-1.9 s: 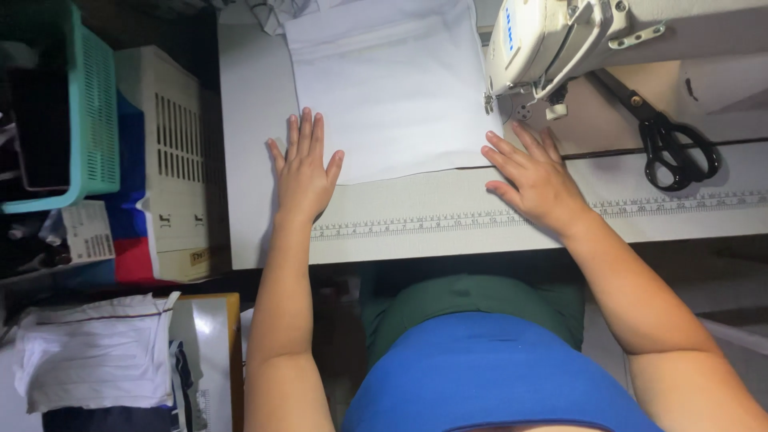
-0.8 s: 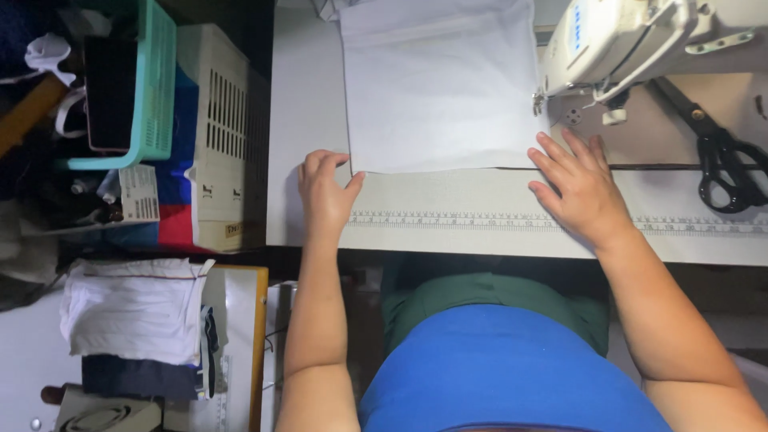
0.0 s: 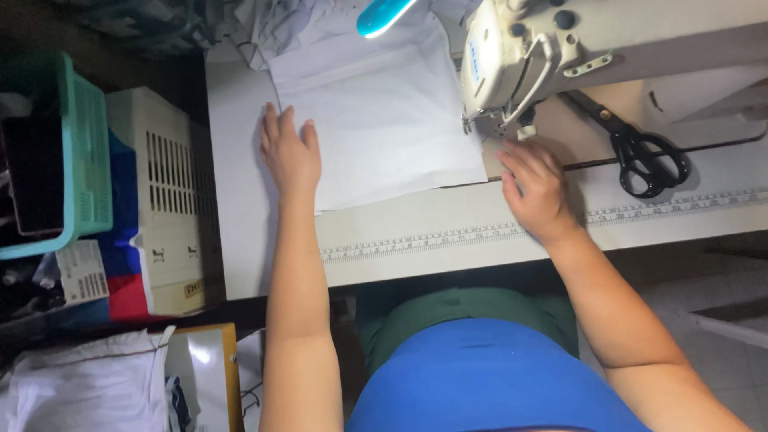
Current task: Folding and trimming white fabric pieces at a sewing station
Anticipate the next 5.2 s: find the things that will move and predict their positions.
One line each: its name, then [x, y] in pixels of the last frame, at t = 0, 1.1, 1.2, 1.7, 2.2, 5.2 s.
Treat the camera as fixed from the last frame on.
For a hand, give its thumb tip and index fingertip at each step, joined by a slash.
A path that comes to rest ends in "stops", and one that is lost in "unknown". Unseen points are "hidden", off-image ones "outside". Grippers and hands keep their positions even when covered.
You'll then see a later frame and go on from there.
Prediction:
white fabric piece: [378, 120] [382, 122] [384, 120] [379, 108] [377, 98] [359, 99]
left hand: [309, 126]/[291, 111] [306, 95]/[285, 74] [313, 96]/[287, 65] [386, 116]/[369, 82] [381, 106]/[364, 73] [453, 89]/[463, 67]
right hand: [504, 172]/[495, 153] [531, 182]/[522, 164] [530, 183]/[522, 165] [484, 191]/[478, 167] [482, 188]/[477, 160] unknown

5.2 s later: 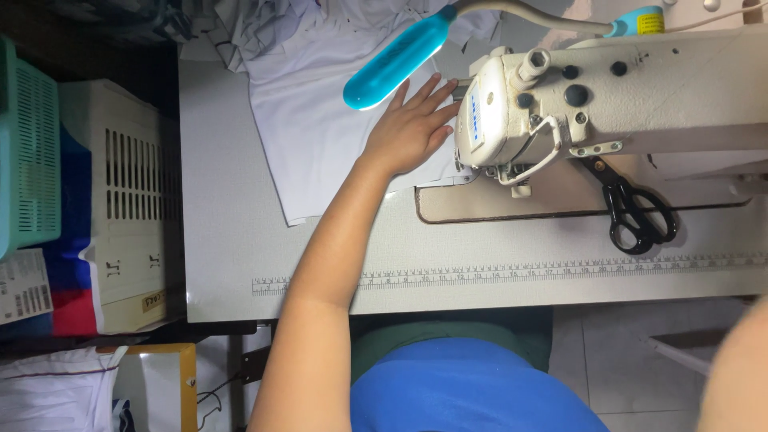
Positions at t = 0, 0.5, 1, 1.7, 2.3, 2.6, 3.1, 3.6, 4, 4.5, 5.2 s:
white fabric piece: [348, 126] [347, 129] [341, 132] [286, 162] [284, 167] [279, 167] [278, 168] [278, 173] [292, 181] [283, 201] [279, 212]
black scissors: [624, 202] [624, 202] [624, 202] [621, 209] [477, 320] [452, 294] [424, 273] [550, 294] [631, 214] [623, 201] [627, 206]
left hand: [450, 128]/[463, 104] [450, 129]/[463, 103] [431, 133]/[445, 106] [363, 176]/[376, 142] [369, 195]/[388, 184] [371, 199]/[371, 195] [370, 199]/[367, 195] [370, 209]/[371, 207] [294, 186]/[287, 160] [282, 268]/[260, 238] [417, 204]/[414, 172]

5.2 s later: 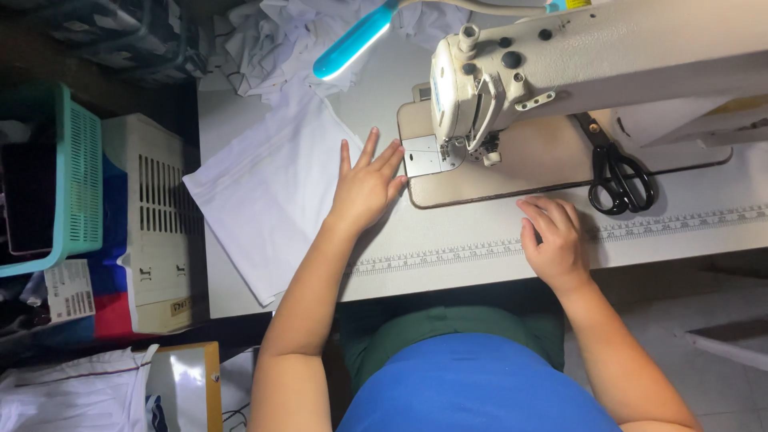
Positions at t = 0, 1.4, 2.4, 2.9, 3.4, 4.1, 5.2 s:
white fabric piece: [286, 192] [282, 198] [276, 220] [306, 279] [326, 208] [302, 198] [302, 220]
left hand: [406, 175]/[402, 150] [221, 219]/[210, 211] [148, 187]/[153, 177] [172, 260]/[169, 251] [229, 164]/[226, 156] [293, 171]/[273, 139] [313, 288]/[303, 245]
right hand: [524, 217]/[517, 202] [375, 193]/[375, 173] [385, 202]/[380, 187] [392, 182]/[393, 166] [352, 126]/[340, 106] [317, 219]/[296, 187] [390, 288]/[389, 286]

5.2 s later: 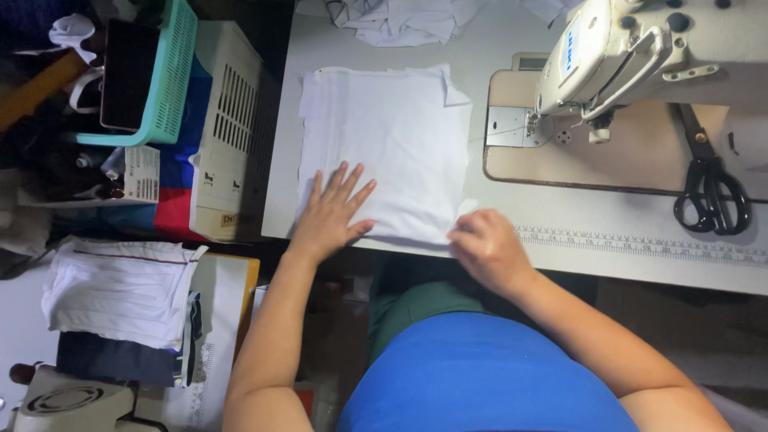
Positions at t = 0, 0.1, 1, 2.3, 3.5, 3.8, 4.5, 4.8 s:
white fabric piece: [384, 156] [380, 155] [386, 179] [376, 148] [376, 138] stops
left hand: [376, 226]/[376, 182] [351, 214]/[348, 179] [327, 173]/[318, 142] [351, 195]/[350, 193] [330, 192]/[329, 193] [331, 193]/[330, 194] [346, 191]/[345, 192] [351, 221]/[338, 188]
right hand: [453, 244]/[453, 241] [425, 277]/[429, 270] [478, 205]/[474, 185] [377, 245]/[359, 238] [348, 191]/[343, 185] [349, 188]/[344, 180] [366, 188]/[360, 175] [353, 195]/[372, 200]

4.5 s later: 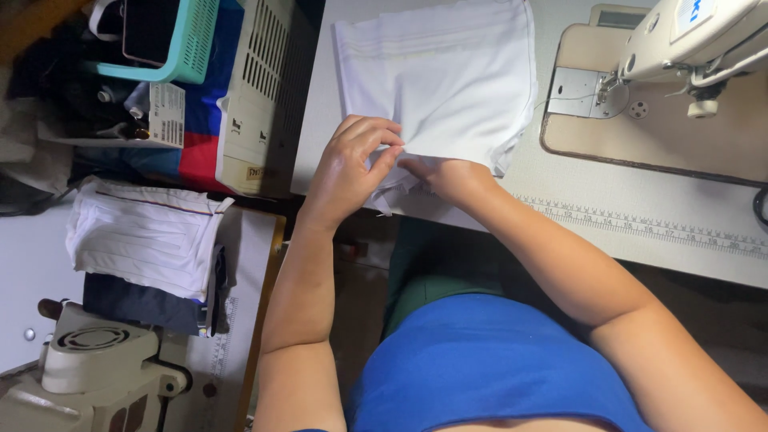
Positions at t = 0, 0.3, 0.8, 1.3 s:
left hand: [400, 148]/[399, 149] [396, 182]/[387, 145] [343, 177]/[355, 156] [341, 172]/[348, 150]
right hand: [415, 147]/[407, 132] [394, 155]/[413, 162] [402, 147]/[413, 154] [430, 149]/[432, 152]

